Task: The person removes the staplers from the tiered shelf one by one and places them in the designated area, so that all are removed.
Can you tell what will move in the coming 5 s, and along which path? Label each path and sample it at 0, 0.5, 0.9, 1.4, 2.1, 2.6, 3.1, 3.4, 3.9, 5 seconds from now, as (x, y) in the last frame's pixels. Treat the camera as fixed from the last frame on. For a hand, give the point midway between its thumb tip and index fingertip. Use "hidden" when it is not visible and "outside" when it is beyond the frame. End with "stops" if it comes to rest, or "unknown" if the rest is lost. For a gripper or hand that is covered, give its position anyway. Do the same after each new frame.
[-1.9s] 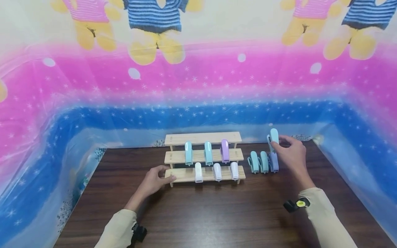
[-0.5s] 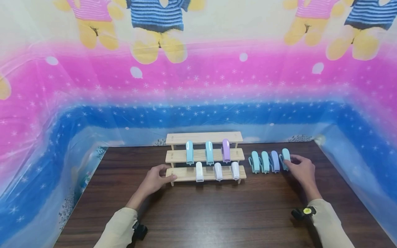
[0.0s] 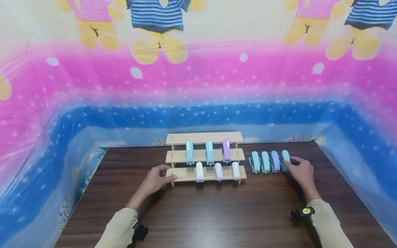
purple stapler: (226, 151) (226, 151) (226, 151) (226, 151) (226, 151) (226, 151) (227, 151) (227, 151) (226, 150) (239, 149)
right hand: (279, 157) (284, 151) (278, 144) (262, 140) (236, 144) (225, 146) (221, 147) (221, 147) (220, 147) (234, 147)

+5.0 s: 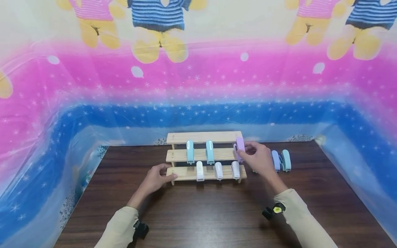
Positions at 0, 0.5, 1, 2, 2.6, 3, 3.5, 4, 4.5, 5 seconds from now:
purple stapler: (239, 148) (253, 146) (267, 145) (295, 147) (300, 152) (298, 156) (297, 160) stops
right hand: (234, 146) (248, 144) (262, 143) (288, 144) (294, 149) (292, 153) (291, 155) (290, 155) (291, 148) (269, 144)

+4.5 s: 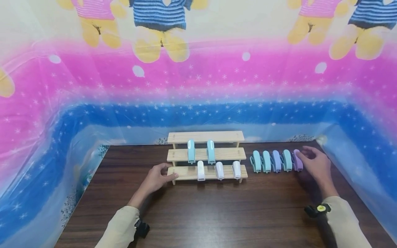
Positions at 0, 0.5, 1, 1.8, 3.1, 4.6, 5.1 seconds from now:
mint green stapler: (211, 152) (211, 152) (211, 152) (211, 152) (211, 152) (231, 151) (250, 149)
right hand: (292, 148) (271, 143) (242, 144) (213, 147) (206, 149) (226, 149) (244, 148)

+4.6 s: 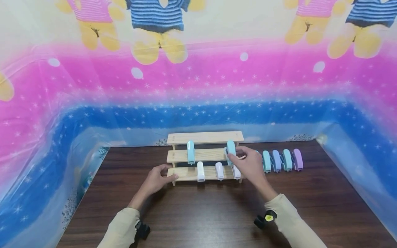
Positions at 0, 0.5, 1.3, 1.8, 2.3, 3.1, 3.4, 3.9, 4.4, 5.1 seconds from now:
mint green stapler: (231, 152) (249, 149) (277, 148) (295, 147) (305, 149) (311, 155) (310, 157) (308, 159) stops
right hand: (225, 150) (243, 148) (271, 145) (289, 145) (298, 146) (304, 152) (304, 154) (302, 156) (301, 155) (295, 137)

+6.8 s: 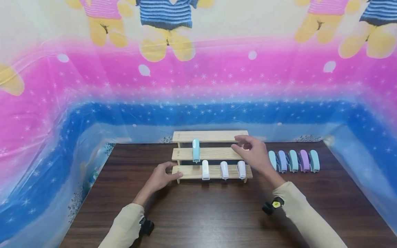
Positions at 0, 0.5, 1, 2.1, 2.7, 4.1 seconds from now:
mint green stapler: (196, 150) (196, 150) (196, 150) (195, 151) (199, 151) (252, 143)
right hand: (228, 140) (206, 145) (196, 146) (192, 149) (195, 150) (246, 141)

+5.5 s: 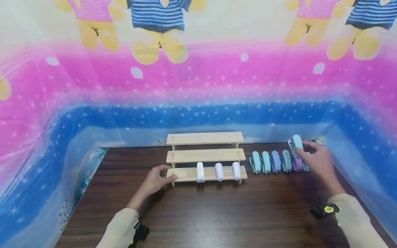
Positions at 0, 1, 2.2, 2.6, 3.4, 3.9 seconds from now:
mint green stapler: (296, 146) (319, 148) (316, 160) stops
right hand: (290, 144) (310, 146) (309, 156) (312, 152) (296, 137) (271, 144)

